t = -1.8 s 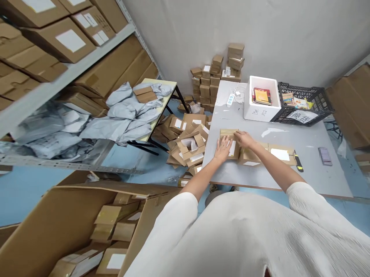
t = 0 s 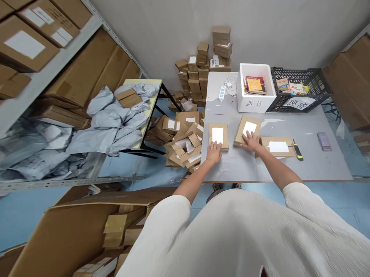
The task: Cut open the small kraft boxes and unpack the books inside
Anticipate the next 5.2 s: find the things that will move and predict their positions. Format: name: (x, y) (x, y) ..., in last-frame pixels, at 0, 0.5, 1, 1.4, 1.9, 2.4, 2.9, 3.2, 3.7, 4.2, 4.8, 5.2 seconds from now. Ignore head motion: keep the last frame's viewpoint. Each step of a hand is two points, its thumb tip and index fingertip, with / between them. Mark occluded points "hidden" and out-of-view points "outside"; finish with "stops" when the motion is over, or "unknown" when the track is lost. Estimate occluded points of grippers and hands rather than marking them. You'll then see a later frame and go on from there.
small flat kraft box with white label: (219, 136) (212, 139) (210, 139) stops
thicker kraft box with white label: (247, 133) (233, 137) (230, 138) stops
oblong taped kraft box with white label: (278, 147) (278, 147) (278, 147) (276, 148) (271, 144) (266, 133) (259, 135) (264, 136) (274, 139) (272, 137) (274, 141) (272, 141)
left hand: (220, 153)/(221, 143) (212, 158)/(213, 146) (218, 154)/(220, 145) (247, 154)/(250, 144) (264, 150)/(264, 143) (259, 135)/(255, 134) (257, 146)/(256, 139) (264, 149)/(263, 141) (281, 154)/(276, 145) (275, 141)/(272, 134) (268, 140)/(260, 134) (269, 138)/(263, 125)
right hand: (240, 144)/(242, 135) (227, 154)/(227, 142) (233, 150)/(234, 141) (263, 147)/(262, 140) (283, 147)/(282, 141) (278, 137)/(281, 128) (266, 141)/(267, 132) (272, 143)/(273, 134) (286, 144)/(283, 134) (288, 142)/(286, 139) (287, 141)/(285, 138) (286, 140)/(287, 131)

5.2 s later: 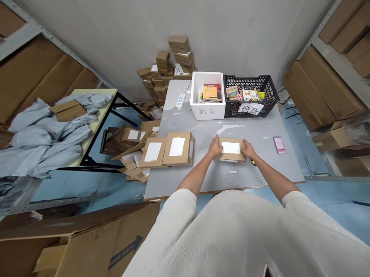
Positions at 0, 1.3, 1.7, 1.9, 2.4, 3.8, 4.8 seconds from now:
oblong taped kraft box with white label: (231, 149) (230, 148) (230, 141) (230, 148) (231, 149) (222, 142) (238, 141)
left hand: (222, 148)/(217, 134) (217, 154)/(213, 138) (217, 145)/(216, 144) (216, 151)/(215, 150) (219, 154)/(213, 139) (233, 143)/(233, 135) (230, 146)/(232, 139)
right hand: (241, 149)/(244, 139) (242, 153)/(243, 137) (241, 146)/(244, 143) (243, 150)/(245, 147) (240, 152)/(245, 137) (237, 143)/(234, 140) (249, 140)/(249, 134)

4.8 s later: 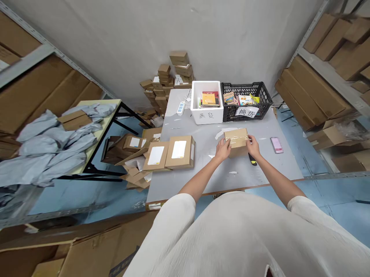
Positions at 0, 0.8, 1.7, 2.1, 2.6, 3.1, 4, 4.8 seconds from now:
oblong taped kraft box with white label: (236, 142) (226, 145) (228, 150) stops
black and yellow utility knife: (252, 158) (252, 158) (256, 150) (258, 145) (261, 144) (229, 138) (199, 149) (223, 145)
left hand: (229, 146)/(230, 140) (214, 146)/(213, 141) (216, 153)/(215, 151) (215, 153)/(215, 152) (215, 153)/(215, 152) (218, 157)/(222, 155) (221, 157)/(224, 154) (222, 157)/(223, 155)
right hand: (247, 140)/(246, 135) (236, 149)/(236, 146) (253, 155)/(253, 154) (249, 159)/(252, 156) (251, 154)/(252, 156) (237, 146)/(234, 144) (229, 148)/(227, 148) (240, 147)/(241, 149)

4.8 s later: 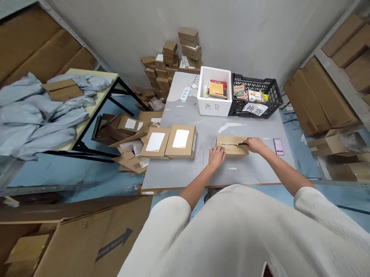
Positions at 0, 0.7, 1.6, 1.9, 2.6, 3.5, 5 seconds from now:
black and yellow utility knife: (243, 144) (258, 145) (252, 146) (255, 148) (257, 152) (256, 151) (235, 139)
left hand: (225, 153)/(225, 151) (228, 152)/(230, 148) (235, 155)/(237, 146) (235, 156)/(237, 147) (235, 156)/(238, 147) (234, 145)/(238, 140) (229, 154)/(232, 148)
right hand: (245, 145)/(244, 147) (261, 147)/(259, 147) (256, 146)/(252, 147) (257, 151)/(254, 152) (255, 153)/(254, 154) (257, 154)/(253, 149) (236, 142)/(236, 140)

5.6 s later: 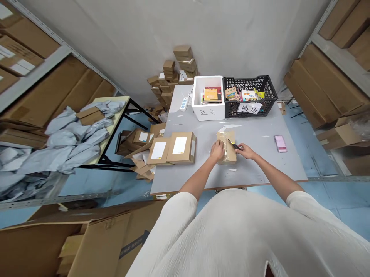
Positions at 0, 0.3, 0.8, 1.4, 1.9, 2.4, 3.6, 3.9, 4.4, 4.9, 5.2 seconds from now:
black and yellow utility knife: (235, 146) (237, 139) (236, 136) (244, 142) (247, 143) (247, 146) (246, 148) (245, 147) (247, 147) (250, 145) (244, 144)
left hand: (222, 147)/(224, 144) (233, 149)/(225, 142) (226, 158)/(229, 140) (231, 153)/(232, 146) (231, 154)/(233, 146) (231, 155)/(233, 146) (229, 144)/(233, 136) (229, 144)/(233, 136) (229, 145)/(233, 137) (231, 145)/(232, 139) (224, 152)/(220, 142)
right hand: (235, 151)/(237, 149) (236, 143)/(239, 142) (235, 140)/(238, 139) (244, 145)/(245, 147) (250, 145)/(247, 145) (248, 147)/(247, 149) (248, 151)/(245, 146) (247, 150)/(244, 145) (248, 150)/(245, 145) (251, 148)/(251, 144) (243, 148)/(242, 144)

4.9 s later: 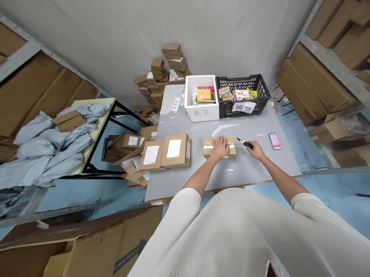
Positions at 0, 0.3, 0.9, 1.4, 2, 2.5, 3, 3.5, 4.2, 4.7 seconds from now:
oblong taped kraft box with white label: (219, 147) (221, 147) (224, 151) (228, 152) stops
black and yellow utility knife: (246, 144) (240, 144) (242, 143) (244, 143) (243, 146) (244, 140) (231, 148) (225, 148) (237, 148) (253, 146)
left hand: (227, 145)/(228, 139) (220, 153)/(216, 143) (216, 154)/(213, 146) (217, 148)/(210, 140) (217, 160)/(218, 149) (216, 149)/(216, 143) (217, 156)/(216, 145) (218, 156)/(216, 144) (216, 156)/(220, 146) (216, 155)/(221, 146)
right hand: (247, 147)/(246, 143) (239, 147)/(239, 144) (239, 146)/(240, 144) (242, 146)/(243, 144) (241, 149)/(242, 148) (243, 143)/(243, 141) (232, 149)/(229, 148) (226, 150)/(225, 150) (237, 149)/(238, 150) (255, 148)/(255, 149)

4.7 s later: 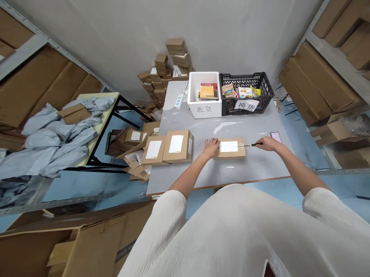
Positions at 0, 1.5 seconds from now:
black and yellow utility knife: (255, 145) (246, 147)
left hand: (218, 152)/(222, 144) (226, 158)/(230, 149)
right hand: (256, 146)/(256, 147) (249, 148)/(249, 151)

